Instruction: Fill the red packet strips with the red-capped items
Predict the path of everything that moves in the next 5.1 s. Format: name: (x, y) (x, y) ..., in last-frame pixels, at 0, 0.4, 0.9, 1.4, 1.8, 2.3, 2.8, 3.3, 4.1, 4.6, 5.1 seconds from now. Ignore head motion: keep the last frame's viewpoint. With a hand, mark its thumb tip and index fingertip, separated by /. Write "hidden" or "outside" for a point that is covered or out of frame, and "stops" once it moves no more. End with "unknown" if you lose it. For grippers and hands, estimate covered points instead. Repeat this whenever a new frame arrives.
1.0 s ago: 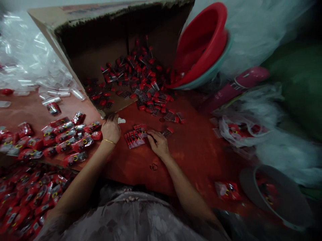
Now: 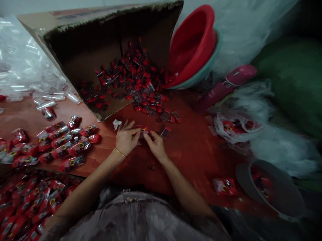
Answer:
red printed packet sleeve: (143, 133) (141, 135) (142, 137) (141, 137) (141, 140) (140, 140) (142, 138) (141, 135) stops
red-capped clear container: (165, 133) (165, 133) (165, 133) (164, 134) (155, 153) (151, 149) (151, 146) (146, 143) stops
left hand: (140, 131)/(141, 127) (142, 137)/(142, 138) (143, 136)/(142, 134) (137, 133)/(138, 135) (139, 136)/(139, 137) (145, 141)/(141, 137) (144, 141)/(146, 142) (143, 141)/(145, 144) (143, 142)/(145, 143) (145, 143)/(146, 148) (147, 144)/(146, 152)
right hand: (146, 134)/(143, 132) (145, 138)/(143, 144) (154, 135)/(151, 141) (161, 136)/(163, 136) (158, 152)/(157, 152) (153, 150)/(152, 148) (151, 150)/(150, 147) (150, 148)/(146, 149) (150, 148)/(146, 150) (147, 150)/(143, 152) (149, 150)/(146, 154)

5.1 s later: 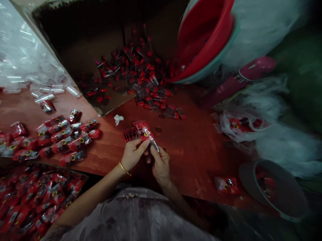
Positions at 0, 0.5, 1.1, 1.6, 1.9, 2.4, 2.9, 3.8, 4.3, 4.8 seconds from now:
red printed packet sleeve: (145, 133) (156, 136) (162, 147) (161, 147) (161, 149) (159, 144) (162, 147) (161, 145) (161, 147) (161, 149)
red-capped clear container: (149, 139) (157, 139) (162, 149) (161, 149) (161, 150) (160, 147) (161, 149) (161, 147) (161, 149) (161, 151)
left hand: (150, 141)/(149, 149) (160, 147)/(162, 145) (159, 155)/(162, 146) (158, 153)/(160, 148) (158, 154)/(159, 149) (160, 151)/(161, 146) (161, 153)/(162, 146) (161, 151)/(161, 148) (161, 153)/(161, 145) (162, 154)/(162, 146)
right hand: (151, 147)/(148, 151) (163, 151)/(161, 145) (163, 153)/(161, 149) (162, 154)/(160, 150) (162, 154)/(160, 150) (163, 151)/(160, 148) (168, 152)/(164, 152) (164, 153)/(163, 152) (167, 151)/(164, 151) (166, 150)/(166, 154)

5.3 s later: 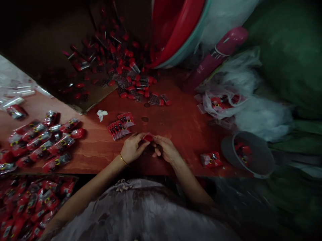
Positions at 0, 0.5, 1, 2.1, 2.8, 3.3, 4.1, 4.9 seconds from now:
red printed packet sleeve: (148, 138) (148, 136) (147, 135) (147, 138) (146, 137) (146, 137) (146, 139) (68, 147)
red-capped clear container: (148, 140) (148, 139) (147, 137) (147, 140) (146, 139) (146, 139) (146, 139) (68, 148)
bunch of red-capped containers: (137, 88) (137, 88) (137, 88) (137, 88) (137, 88) (137, 88) (137, 88) (128, 77)
right hand: (153, 137)/(153, 141) (152, 140)/(153, 143) (151, 140)/(149, 138) (152, 141)/(149, 140) (151, 142)/(147, 139) (143, 142)/(142, 137) (143, 142)/(143, 139) (117, 89)/(125, 76)

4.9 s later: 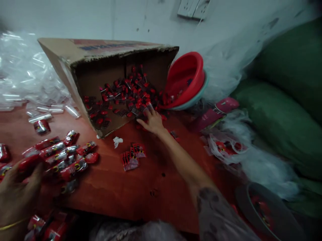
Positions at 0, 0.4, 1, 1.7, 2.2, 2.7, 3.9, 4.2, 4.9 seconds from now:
red printed packet sleeve: (82, 172) (28, 170) (28, 170) (28, 170) (28, 170) (28, 170) hidden hidden hidden
red-capped clear container: (82, 172) (28, 170) (28, 170) (28, 170) (28, 170) (28, 170) hidden hidden hidden
bunch of red-capped containers: (147, 112) (152, 125) (172, 150) (174, 154) (173, 152) (176, 152) stops
stack of red packet sleeves: (132, 157) (132, 157) (135, 157) (134, 168) (137, 166) stops
red printed packet sleeve: hidden hidden hidden hidden hidden hidden (138, 151) (145, 153) (144, 157)
right hand: (138, 121)/(145, 112) (140, 126)/(142, 118) (154, 152)/(154, 140) (155, 157)/(153, 145) (155, 155)/(154, 143) (155, 155)/(154, 144) (153, 156)/(153, 147) (149, 155)/(145, 158) (150, 160)/(148, 169)

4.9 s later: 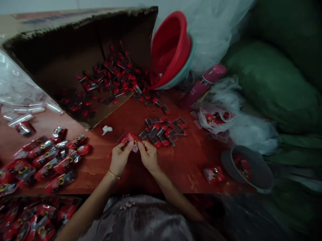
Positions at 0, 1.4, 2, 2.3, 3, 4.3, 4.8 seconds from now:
red printed packet sleeve: (132, 141) (134, 146) (133, 141) (130, 140) (123, 140) hidden hidden
red-capped clear container: hidden (147, 157) (143, 149) (138, 147) (128, 144) hidden hidden
left hand: (135, 143)/(134, 145) (133, 144)/(133, 148) (138, 149)/(136, 147) (138, 147)/(139, 148) (130, 144)/(136, 146) (121, 144)/(118, 138) (131, 144)/(131, 139)
right hand: (139, 143)/(138, 151) (151, 157)/(147, 156) (146, 153)/(143, 150) (143, 151)/(140, 151) (135, 150)/(133, 149) (147, 148)/(147, 144) (148, 149)/(147, 146)

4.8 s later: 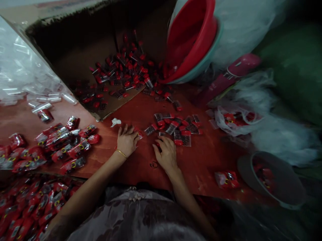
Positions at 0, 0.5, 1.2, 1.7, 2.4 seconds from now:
left hand: (138, 137)/(139, 132) (135, 132)/(137, 129) (140, 134)/(140, 134) (137, 141)/(131, 128) (142, 139)/(142, 139)
right hand: (155, 144)/(154, 141) (155, 144)/(154, 139) (148, 134)/(147, 142) (149, 134)/(147, 142) (145, 135)/(142, 134)

